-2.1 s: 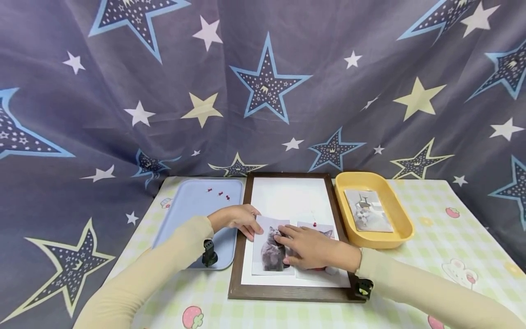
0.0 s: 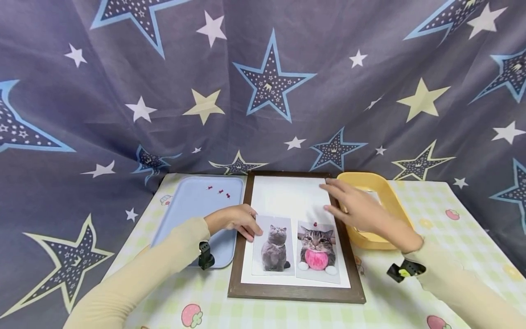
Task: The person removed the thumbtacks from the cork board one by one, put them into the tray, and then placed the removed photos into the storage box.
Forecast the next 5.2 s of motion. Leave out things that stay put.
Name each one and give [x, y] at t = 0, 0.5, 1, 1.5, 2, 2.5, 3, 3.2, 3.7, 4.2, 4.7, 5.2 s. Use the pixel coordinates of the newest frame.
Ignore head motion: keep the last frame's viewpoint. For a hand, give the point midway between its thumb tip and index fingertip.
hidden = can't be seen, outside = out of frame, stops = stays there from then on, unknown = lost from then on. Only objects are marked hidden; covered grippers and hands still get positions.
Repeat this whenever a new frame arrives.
gray cat photo: [273, 245] [273, 244] [273, 244] [272, 243] [272, 243] [272, 241] [271, 237] [272, 234] [280, 224] [299, 206] [318, 199] [332, 190]
left hand: [254, 224] [248, 229] [251, 228] [252, 226] [253, 225] [253, 221] [252, 218] [253, 216] [261, 203] [280, 184] [296, 181] [306, 174]
right hand: [315, 195] [360, 170] unknown

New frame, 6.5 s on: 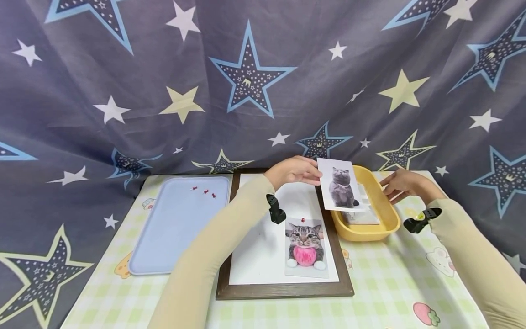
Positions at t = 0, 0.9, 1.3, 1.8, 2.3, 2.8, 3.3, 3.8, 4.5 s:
gray cat photo: [339, 185] [339, 187] [343, 187] [346, 190] [343, 193] [344, 196] [345, 199] [347, 200] [349, 202]
left hand: [313, 170] [315, 171] [321, 173] [323, 177] [323, 180] [325, 182] [329, 187] unknown

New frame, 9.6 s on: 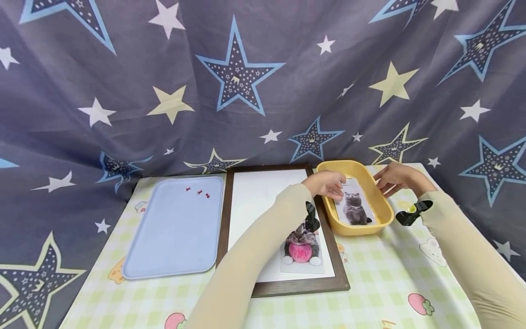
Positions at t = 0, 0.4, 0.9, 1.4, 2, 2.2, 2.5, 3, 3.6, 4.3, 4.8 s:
left hand: [336, 185] [335, 185] [335, 182] [325, 174] [304, 183] [297, 189] [292, 199] [291, 213] stops
right hand: [367, 183] [367, 184] [367, 184] [367, 184] [341, 168] [320, 179] [300, 209] [288, 238] [286, 249] stops

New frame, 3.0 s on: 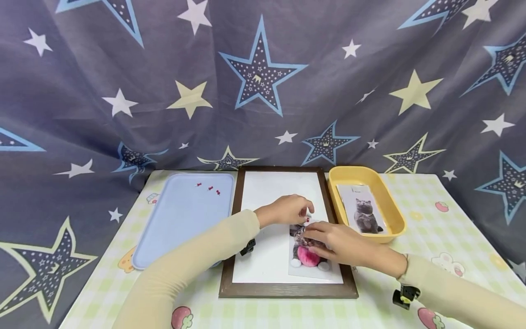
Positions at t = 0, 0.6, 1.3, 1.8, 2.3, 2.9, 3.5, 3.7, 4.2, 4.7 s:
right hand: [299, 241] [296, 251] stops

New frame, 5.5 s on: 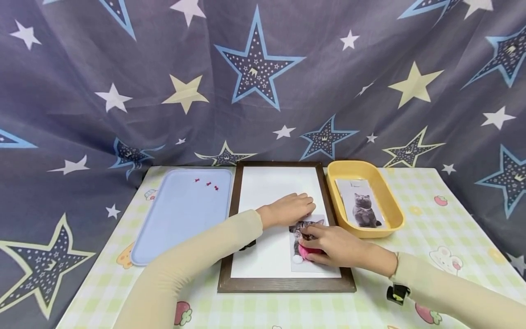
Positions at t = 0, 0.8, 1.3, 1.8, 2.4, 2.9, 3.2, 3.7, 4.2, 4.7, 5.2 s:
red thumbtack: hidden hidden hidden hidden hidden [305, 214] [305, 215] [304, 213] [297, 207] [283, 198] [270, 191]
left hand: [300, 214] [300, 214] [300, 211] [299, 212] [299, 212] [298, 216] [298, 215] [297, 212] [290, 209] [278, 200] [266, 192]

